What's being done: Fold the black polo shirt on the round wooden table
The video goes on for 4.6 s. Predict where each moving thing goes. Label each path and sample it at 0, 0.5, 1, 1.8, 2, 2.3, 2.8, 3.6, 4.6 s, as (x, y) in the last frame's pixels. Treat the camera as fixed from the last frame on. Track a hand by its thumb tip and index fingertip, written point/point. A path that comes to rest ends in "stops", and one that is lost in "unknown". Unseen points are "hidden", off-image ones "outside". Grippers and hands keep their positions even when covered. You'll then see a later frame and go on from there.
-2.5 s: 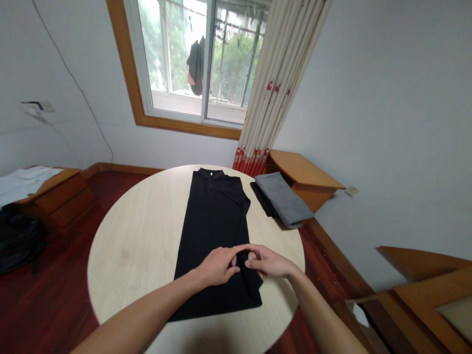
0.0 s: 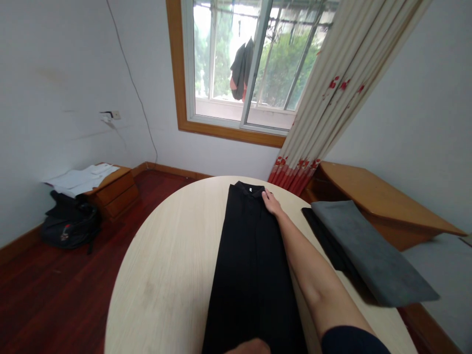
black polo shirt: (251, 265) (250, 259) (250, 264) (252, 289) (251, 289) (252, 294) (271, 349) (254, 286) (244, 315)
right hand: (260, 195)/(263, 191) (254, 201)/(264, 194) (267, 199)/(270, 195) (297, 338)/(283, 304) (299, 299)/(285, 277) (297, 330)/(280, 315) outside (298, 353)/(301, 345) (277, 250)/(272, 240)

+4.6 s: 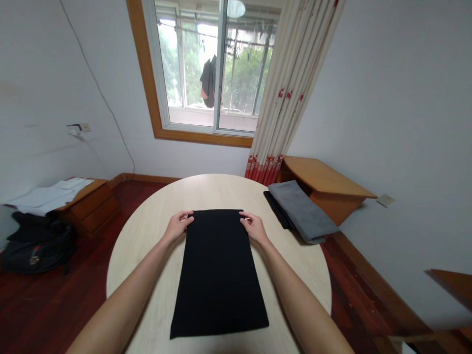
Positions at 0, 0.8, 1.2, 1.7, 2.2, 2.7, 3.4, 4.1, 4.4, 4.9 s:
black polo shirt: (218, 268) (218, 266) (219, 270) (218, 242) (217, 237) (217, 238) (217, 244) (215, 244) (217, 244) (217, 250)
left hand: (196, 218)/(193, 215) (191, 241)/(193, 228) (173, 310)/(199, 293) (184, 247)/(195, 243) (194, 244)/(191, 231) (195, 250)/(194, 233) (200, 225)/(195, 226) (203, 228)/(203, 222) (214, 248)/(213, 233) (194, 238)/(191, 228)
right hand: (240, 220)/(238, 215) (242, 236)/(245, 224) (255, 292)/(243, 281) (250, 253)/(244, 245) (241, 240)/(243, 228) (243, 243)/(245, 230) (240, 225)/(242, 221) (229, 229)/(228, 217) (217, 240)/(219, 226) (235, 250)/(241, 237)

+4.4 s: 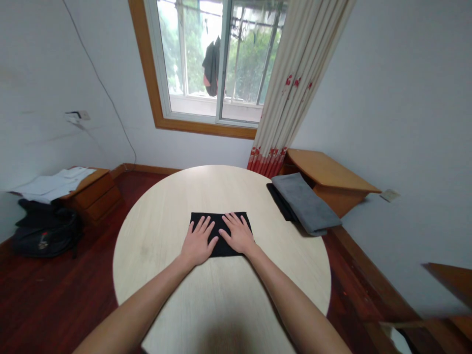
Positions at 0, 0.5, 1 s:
black polo shirt: (220, 234) (219, 240) (214, 275)
left hand: (217, 238)/(215, 223) (197, 228)/(194, 218) (202, 237)/(192, 243)
right hand: (219, 231)/(221, 217) (238, 240)/(243, 228) (230, 254)/(239, 254)

